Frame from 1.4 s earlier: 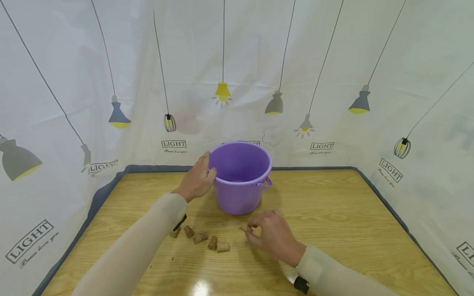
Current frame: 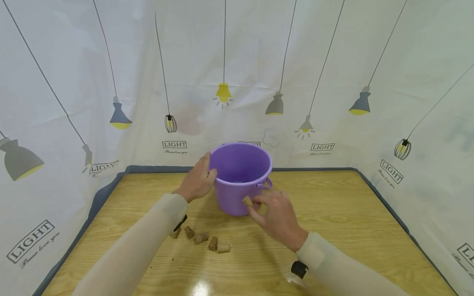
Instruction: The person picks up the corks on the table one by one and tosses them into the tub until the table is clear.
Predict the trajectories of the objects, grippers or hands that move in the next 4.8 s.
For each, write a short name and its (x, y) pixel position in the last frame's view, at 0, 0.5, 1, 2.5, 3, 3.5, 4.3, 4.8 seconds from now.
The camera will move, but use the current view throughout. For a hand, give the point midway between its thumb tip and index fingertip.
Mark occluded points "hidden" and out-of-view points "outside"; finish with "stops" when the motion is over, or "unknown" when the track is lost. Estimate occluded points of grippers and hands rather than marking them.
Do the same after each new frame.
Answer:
light tan cork: (247, 201) (248, 193) (249, 191) (249, 167) (247, 165) hidden hidden hidden
right hand: (250, 204) (250, 195) (251, 193) (251, 169) (250, 168) (249, 169) (255, 165) (260, 159)

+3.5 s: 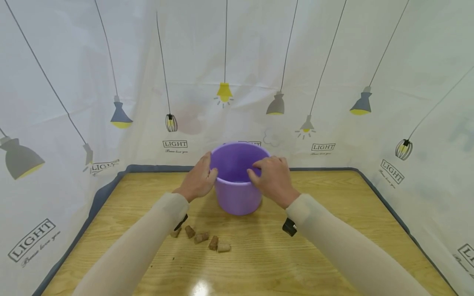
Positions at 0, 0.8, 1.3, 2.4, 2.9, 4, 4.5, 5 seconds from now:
right hand: (250, 169) (256, 164) (261, 159) (265, 153) stops

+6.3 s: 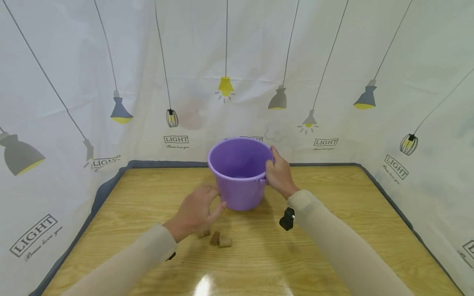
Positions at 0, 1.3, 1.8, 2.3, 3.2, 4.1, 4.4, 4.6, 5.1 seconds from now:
light tan cork: (225, 242) (225, 242) (227, 242) (227, 242) (231, 226) (236, 204) (237, 197) (237, 191) (238, 176)
left hand: (226, 197) (229, 232) (225, 238) (226, 238) (229, 223) (235, 204) (236, 197) (236, 192) (237, 177)

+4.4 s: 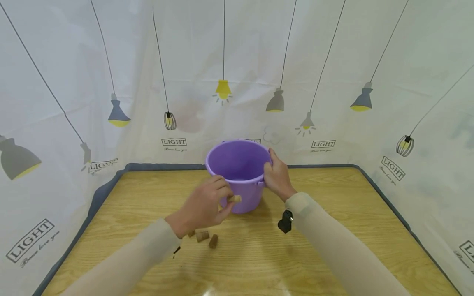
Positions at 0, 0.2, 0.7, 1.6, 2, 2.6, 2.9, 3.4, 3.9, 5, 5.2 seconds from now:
light tan cork: (235, 199) (236, 193) (236, 178) (235, 165) (236, 165) hidden hidden hidden hidden hidden hidden
left hand: (234, 199) (234, 194) (235, 179) (235, 166) (237, 166) (237, 163) (235, 162) (232, 164) (229, 170) (227, 186) (225, 192)

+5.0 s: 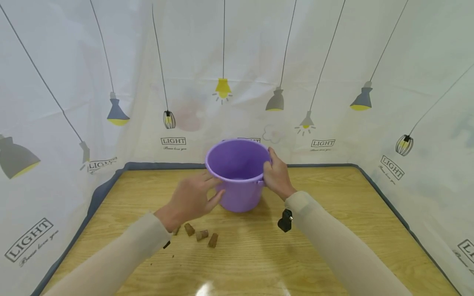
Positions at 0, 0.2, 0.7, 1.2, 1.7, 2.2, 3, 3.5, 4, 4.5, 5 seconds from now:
dark brown cork: (213, 240) (213, 240) (213, 240) (213, 240) (213, 240) (213, 240) (213, 238) (217, 235) (221, 229) (224, 222) (227, 214)
left hand: (227, 185) (225, 191) (226, 205) (223, 221) (218, 233) (214, 238) (212, 236) (217, 232) (223, 228) (227, 222) (230, 213)

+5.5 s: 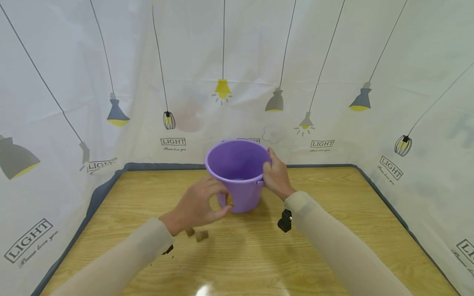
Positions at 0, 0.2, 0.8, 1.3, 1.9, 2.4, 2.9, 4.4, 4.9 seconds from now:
dark brown cork: (230, 201) (231, 198) (233, 180) (233, 168) (233, 162) (233, 163) hidden hidden hidden
left hand: (232, 198) (233, 195) (233, 181) (234, 170) (234, 165) (234, 167) (234, 163) (228, 171) (225, 178)

